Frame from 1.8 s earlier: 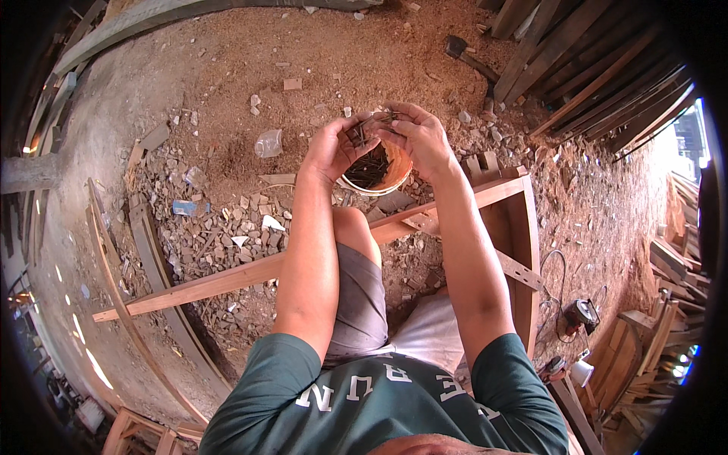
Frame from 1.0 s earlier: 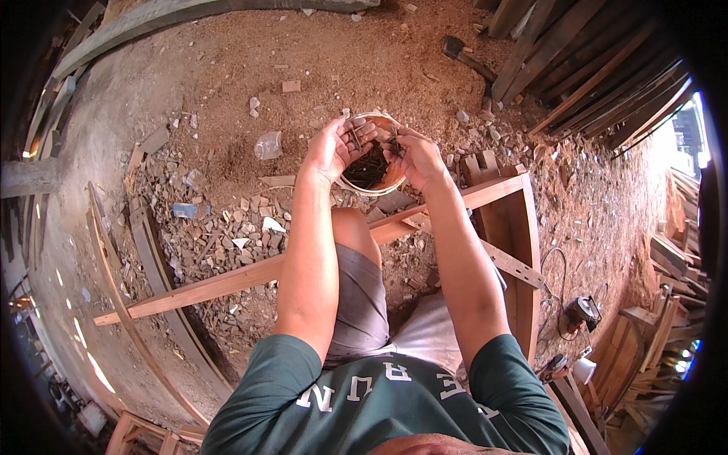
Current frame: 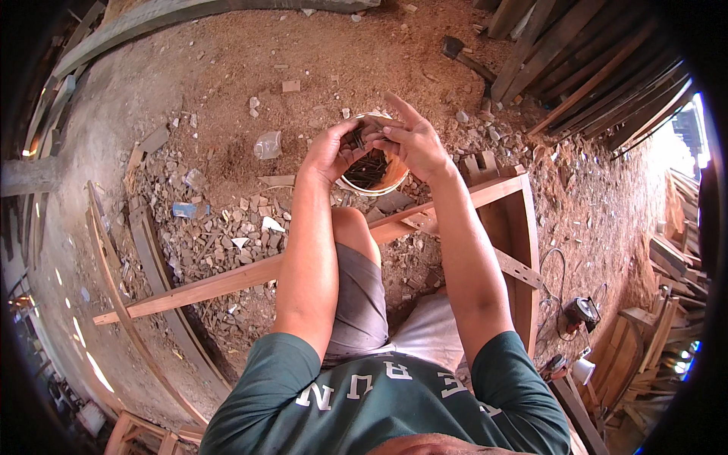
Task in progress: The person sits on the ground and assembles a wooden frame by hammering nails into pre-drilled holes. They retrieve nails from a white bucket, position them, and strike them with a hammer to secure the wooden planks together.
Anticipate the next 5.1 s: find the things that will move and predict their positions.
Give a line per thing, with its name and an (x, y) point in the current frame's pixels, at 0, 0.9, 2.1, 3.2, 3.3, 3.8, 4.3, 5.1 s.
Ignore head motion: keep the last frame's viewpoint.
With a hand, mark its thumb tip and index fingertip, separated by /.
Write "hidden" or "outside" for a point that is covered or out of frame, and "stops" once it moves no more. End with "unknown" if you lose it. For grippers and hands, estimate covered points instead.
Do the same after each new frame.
hammer with dark handle: hidden (462, 232) (468, 240) hidden hidden outside (127, 434) (470, 147)
handful of rusty nails: (355, 139) (342, 146) (413, 225) outside outside outside outside (381, 306)
left hand: (354, 119)/(367, 119) (348, 132)/(351, 126) (421, 201)/(428, 191) outside outside outside outside (348, 262)/(394, 234)
right hand: (388, 127)/(388, 99) (434, 158)/(440, 130) (480, 282)/(496, 265) unknown

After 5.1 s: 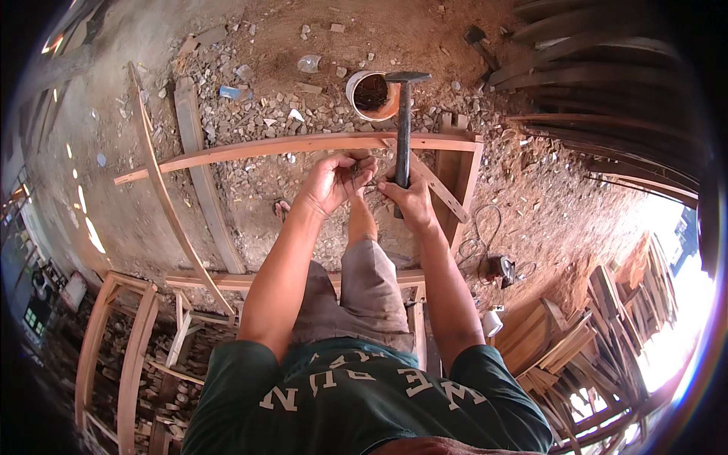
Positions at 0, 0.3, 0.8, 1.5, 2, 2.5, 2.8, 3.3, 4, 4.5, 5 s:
hammer with dark handle: (404, 134) (407, 119) (429, 125) (442, 147) (442, 127) (244, 202) (185, 262) (175, 232) (135, 196) (122, 181) (128, 170)
long weathered brown plank: (163, 199) (163, 199) (163, 199) (163, 199) (163, 199) (163, 199) (163, 199) (163, 199) (177, 214) (187, 201) (181, 203)
handful of rusty nails: (354, 175) (372, 159) (369, 146) (372, 148) (374, 150) (277, 236) (216, 287) hidden hidden hidden hidden
left hand: (348, 158)/(365, 154) (365, 143)/(382, 144) (370, 135)/(385, 120) (377, 93)/(381, 90) (362, 123)/(388, 136) (267, 213)/(280, 217) (205, 275)/(210, 272) (191, 279)/(194, 285) (173, 241)/(182, 244) (182, 227)/(188, 231) (179, 229)/(184, 235)
right hand: (380, 183)/(387, 177) (386, 171)/(390, 163) (405, 167)/(409, 167) (420, 192)/(425, 191) (408, 184)/(414, 182) (273, 253)/(269, 237) (215, 297)/(209, 288) (187, 250)/(196, 248) (141, 207)/(140, 197) (122, 186)/(127, 178) (129, 173)/(131, 165)

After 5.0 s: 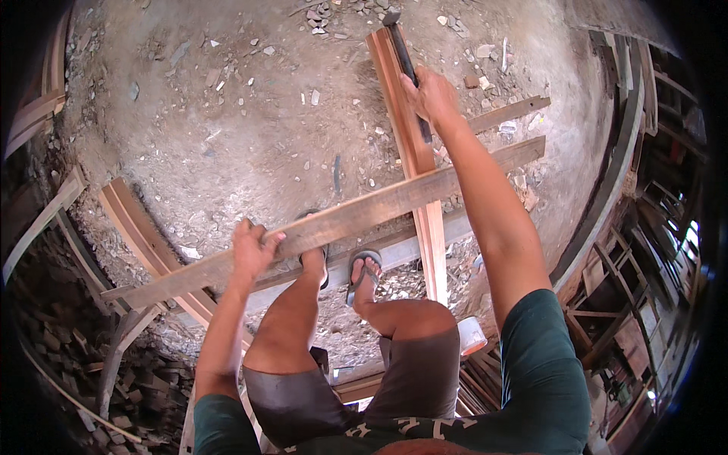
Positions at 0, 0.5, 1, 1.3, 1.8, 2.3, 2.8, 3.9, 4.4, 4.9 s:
hammer with dark handle: (407, 68) (407, 66) (404, 67) (411, 70) (407, 68) (404, 67) (405, 69) (403, 68) (447, 69) (470, 130)
long weathered brown plank: (336, 222) (335, 186) (355, 197) (355, 197) (351, 195) (353, 192) (353, 192) (347, 191) (332, 181) (332, 181)
handful of rusty nails: hidden hidden hidden hidden hidden (222, 237) (218, 234) (214, 226) (328, 114) hidden
left hand: (283, 237)/(264, 241) (264, 209)/(244, 214) (267, 237)/(245, 236) (254, 238)/(234, 236) (243, 244)/(222, 245) (247, 239)/(228, 244) (244, 235)/(223, 240) (232, 220)/(222, 224) (342, 93)/(350, 78) (453, 148)/(459, 127)
right hand: (403, 76)/(416, 81) (405, 78)/(418, 84) (402, 78)/(415, 85) (407, 80)/(421, 88) (402, 79)/(416, 84) (401, 77)/(415, 82) (401, 78)/(414, 84) (400, 78)/(415, 85) (427, 86)/(436, 84) (452, 165)/(465, 160)

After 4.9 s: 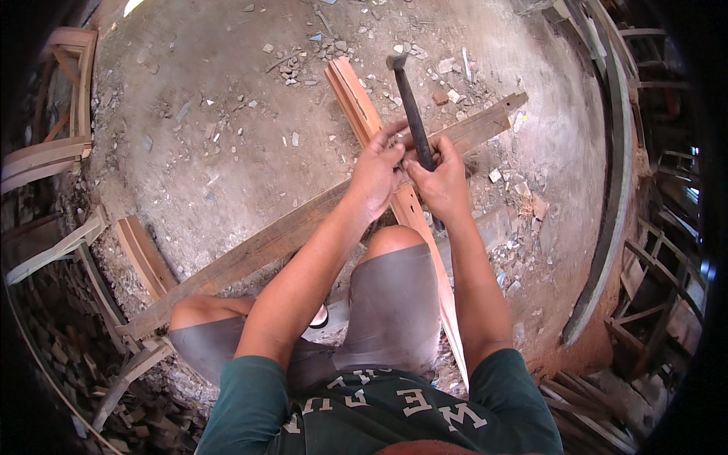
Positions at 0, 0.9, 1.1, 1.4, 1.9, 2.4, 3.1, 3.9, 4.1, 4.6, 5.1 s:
hammer with dark handle: (414, 119) (460, 154) (458, 172) (435, 182) (427, 182) (424, 189) (369, 71) (360, 90) (359, 89) (359, 91) (438, 108)
long weathered brown plank: (309, 221) (309, 221) (309, 221) (309, 221) (309, 221) (325, 214) (318, 217) (323, 228) (320, 230) (324, 230) (321, 221)
left hand: (402, 141)/(406, 122) (385, 162)/(382, 159) (385, 164)/(382, 161) (388, 164)/(385, 161) (389, 166)/(386, 163) (375, 176)/(377, 162) (381, 168)/(370, 158) (378, 179)/(377, 169) (379, 180)/(378, 170) (374, 178)/(366, 177) (365, 163)/(357, 173)
right hand: (407, 159)/(420, 151) (445, 186)/(450, 182) (448, 201)/(454, 194) (438, 215)/(444, 199) (437, 220)/(444, 193) (438, 222)/(441, 195) (366, 81)/(381, 85) (359, 98)/(375, 104) (358, 98)/(375, 104) (357, 99)/(372, 105) (433, 140)/(438, 132)

